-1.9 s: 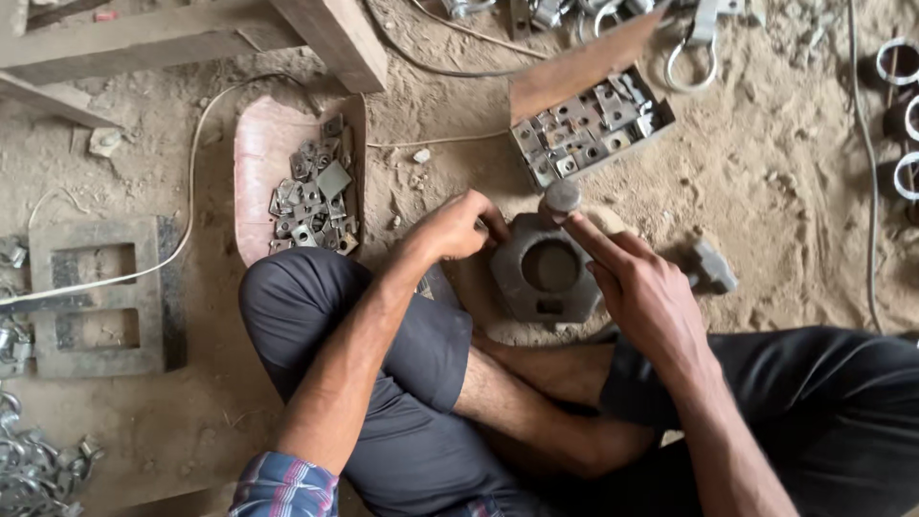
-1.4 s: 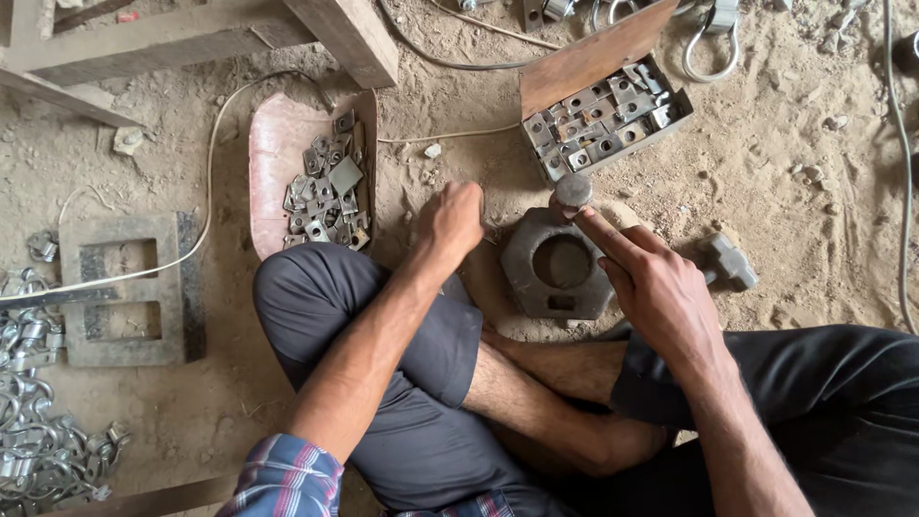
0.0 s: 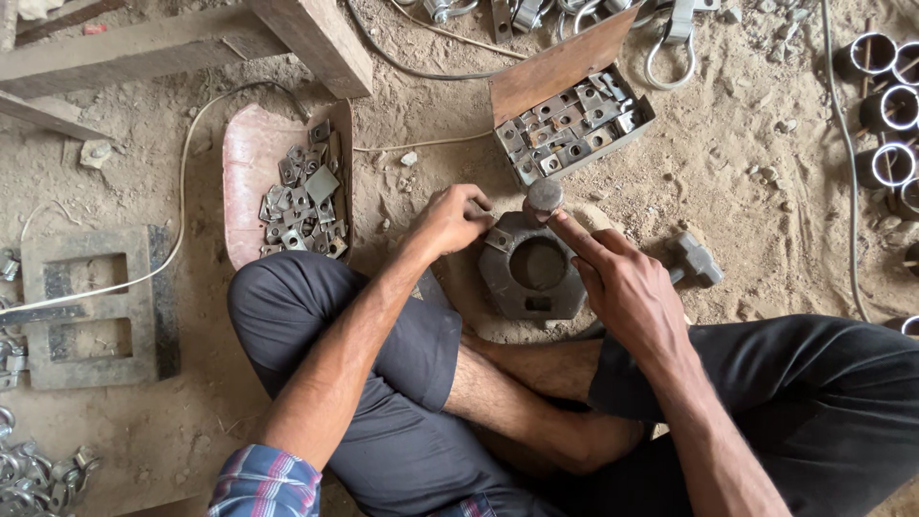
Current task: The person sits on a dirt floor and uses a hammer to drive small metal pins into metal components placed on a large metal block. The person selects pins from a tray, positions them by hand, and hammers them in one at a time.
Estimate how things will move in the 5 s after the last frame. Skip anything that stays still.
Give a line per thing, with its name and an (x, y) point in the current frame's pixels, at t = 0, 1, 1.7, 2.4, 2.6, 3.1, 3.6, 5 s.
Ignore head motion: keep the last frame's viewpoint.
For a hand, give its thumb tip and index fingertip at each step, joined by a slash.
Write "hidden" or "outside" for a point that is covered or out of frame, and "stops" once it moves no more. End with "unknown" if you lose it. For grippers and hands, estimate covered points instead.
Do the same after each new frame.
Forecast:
wooden-handled round-faced hammer: (554, 217) (521, 237) (560, 221) (554, 218) (547, 207) stops
small metal plate with a hole: (498, 240) (488, 242) (512, 221) (476, 250) (479, 246) (490, 237) (486, 242) (487, 234)
left hand: (490, 223)/(487, 208) (474, 227)/(492, 218) (504, 236)/(502, 221) (462, 252)/(453, 240) (458, 242)/(448, 222) (496, 239)/(488, 203) (492, 233)/(489, 206) (492, 214)/(488, 191)
right hand: (577, 261)/(556, 216) (545, 284)/(521, 226) (583, 266)/(565, 215) (587, 262)/(555, 213) (586, 253)/(553, 201) (566, 267)/(549, 212) (563, 266)/(548, 217) (555, 263)/(547, 209)

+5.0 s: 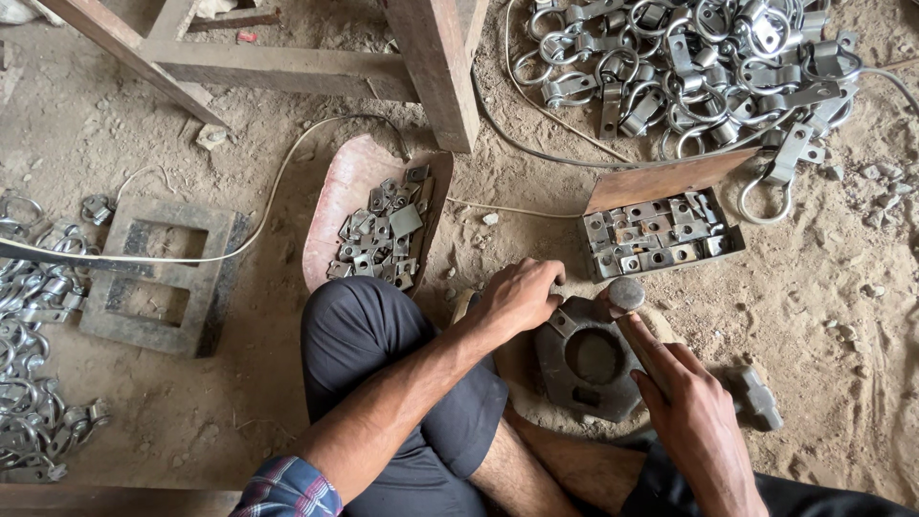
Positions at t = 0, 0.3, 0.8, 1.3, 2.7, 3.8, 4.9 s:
wooden-handled round-faced hammer: (629, 319) (630, 312) (621, 321) (589, 327) (612, 327) (608, 317) (607, 316)
small metal plate with a hole: (561, 323) (633, 244) stops
left hand: (557, 301)/(559, 279) (550, 278)/(553, 268) (522, 246)/(537, 239) (544, 294)/(560, 284) (517, 237)/(523, 224) (358, 238)/(352, 212) (362, 127)/(362, 118)
right hand: (627, 372)/(630, 316) (638, 362)/(630, 305) (619, 357)/(620, 312) (603, 372)/(588, 320) (618, 374)/(611, 317) (618, 368)/(610, 317) (611, 367)/(608, 315)

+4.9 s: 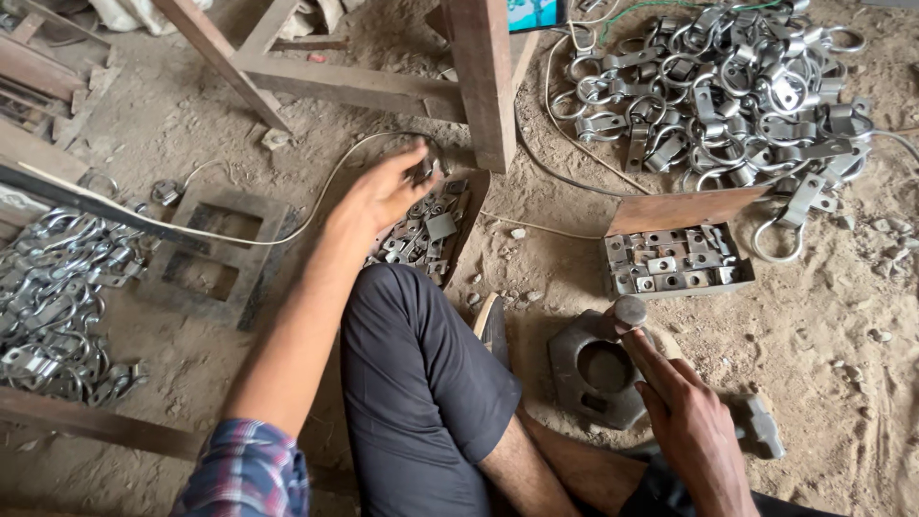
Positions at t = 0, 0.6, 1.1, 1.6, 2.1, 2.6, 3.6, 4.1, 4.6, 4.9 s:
small metal plate with a hole: hidden hidden hidden (420, 209) (425, 209) (428, 206) (489, 211) (602, 300) (600, 319) (592, 318)
shiny rounded metal plate: hidden (400, 193) (404, 260) stops
left hand: (423, 154)/(423, 147) (406, 192)/(404, 175) (403, 215)/(401, 200) (423, 208)/(423, 196) (421, 206)/(418, 188) (419, 203)/(420, 185) (484, 213)/(487, 200) (585, 307)/(581, 301) (580, 318)/(582, 296) (561, 283)/(571, 283)

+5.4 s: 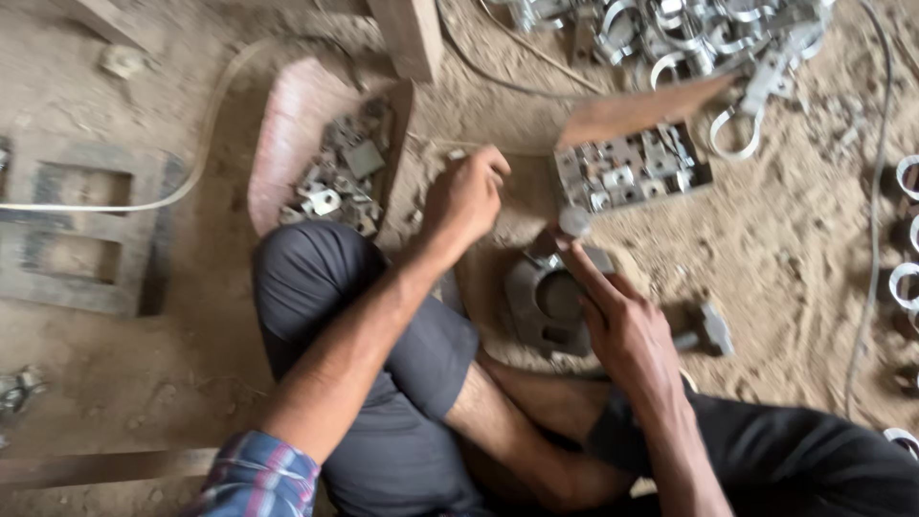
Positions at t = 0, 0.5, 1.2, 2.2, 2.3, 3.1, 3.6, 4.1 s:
wooden-handled round-faced hammer: (576, 248) (570, 262) stops
left hand: (486, 182)/(500, 173) (503, 212)/(509, 206) (499, 218)/(508, 208) (498, 220)/(508, 206) (496, 220)/(506, 209) (496, 222)/(509, 208) (500, 249)/(525, 238) (508, 254)/(532, 240)

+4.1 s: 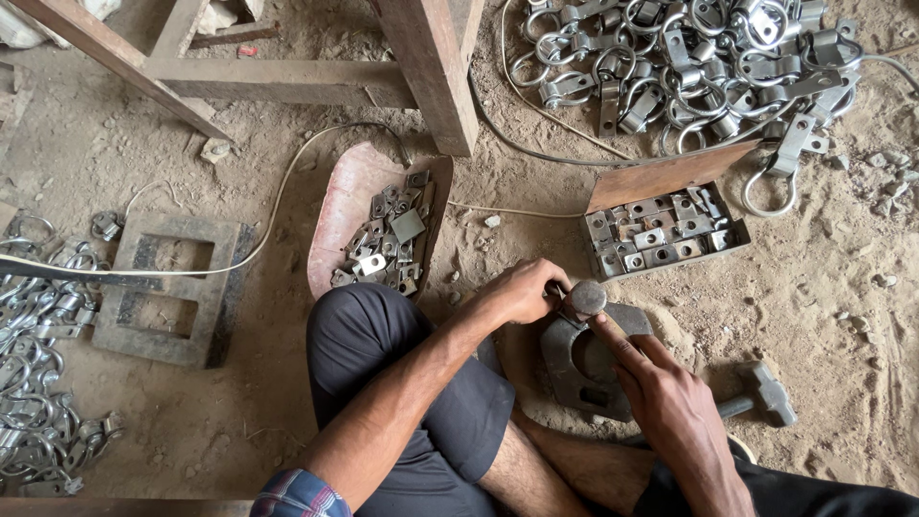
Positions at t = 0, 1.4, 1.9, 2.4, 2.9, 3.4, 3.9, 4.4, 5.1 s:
wooden-handled round-faced hammer: (597, 319) (610, 321) (600, 332) (612, 323) (612, 319) (641, 318) (637, 311) (642, 318) (639, 310)
small metal plate with a hole: (566, 309) (577, 318) (577, 318) (577, 318) (577, 318) (566, 298) (570, 247) (577, 274) (582, 303)
left hand: (543, 306)/(567, 292) (532, 269)/(544, 258) (523, 258)/(538, 241) (523, 267)/(539, 252) (547, 303)/(572, 283) (562, 296)/(571, 288) (559, 257)/(564, 248) (574, 283)/(570, 279) (575, 296)/(586, 269)
right hand: (614, 369)/(599, 313) (624, 365)/(612, 318) (622, 375)/(598, 326) (624, 365)/(610, 318) (626, 368)/(628, 307) (655, 367)/(645, 312) (653, 361)/(640, 308) stops

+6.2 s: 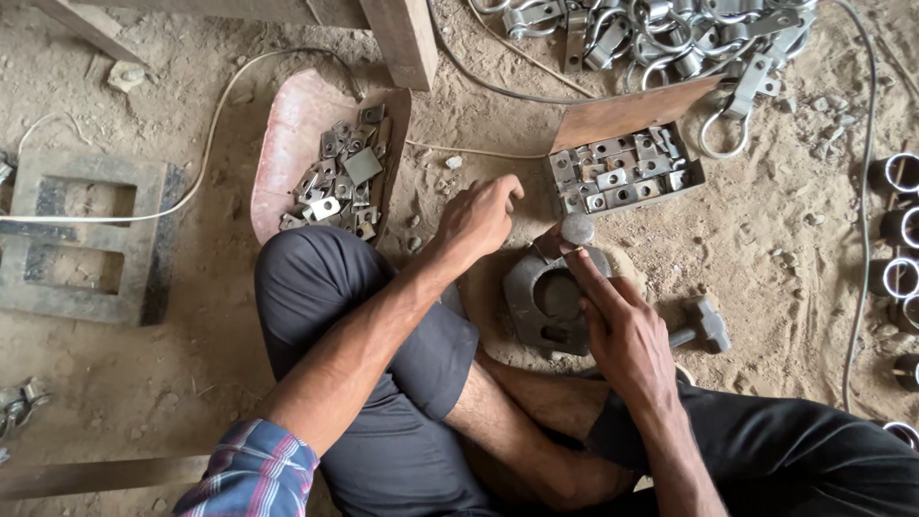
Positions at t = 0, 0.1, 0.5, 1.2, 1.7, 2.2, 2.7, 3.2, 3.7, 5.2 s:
wooden-handled round-faced hammer: (577, 254) (590, 254) (567, 251) (598, 255) (606, 254) (562, 262) (563, 265) (563, 265) (561, 263) (582, 268)
small metal plate with a hole: (547, 251) (547, 251) (547, 251) (546, 249) (543, 249) hidden hidden hidden hidden (519, 250)
left hand: (495, 212)/(515, 195) (493, 212)/(511, 193) (494, 209)/(509, 191) (510, 235)/(538, 218) (486, 210)/(505, 201) (502, 225)/(515, 209) (487, 243)/(511, 220) (486, 243)/(512, 221) (492, 239)/(510, 220) (501, 252)/(519, 242)
right hand: (587, 305)/(579, 250) (596, 303)/(593, 248) (579, 300)/(570, 244) (608, 310)/(603, 251) (606, 298)/(607, 247) (576, 309)/(562, 255) (579, 315)/(564, 256) (579, 317)/(566, 257) (578, 313)/(562, 253) (591, 316)/(585, 258)

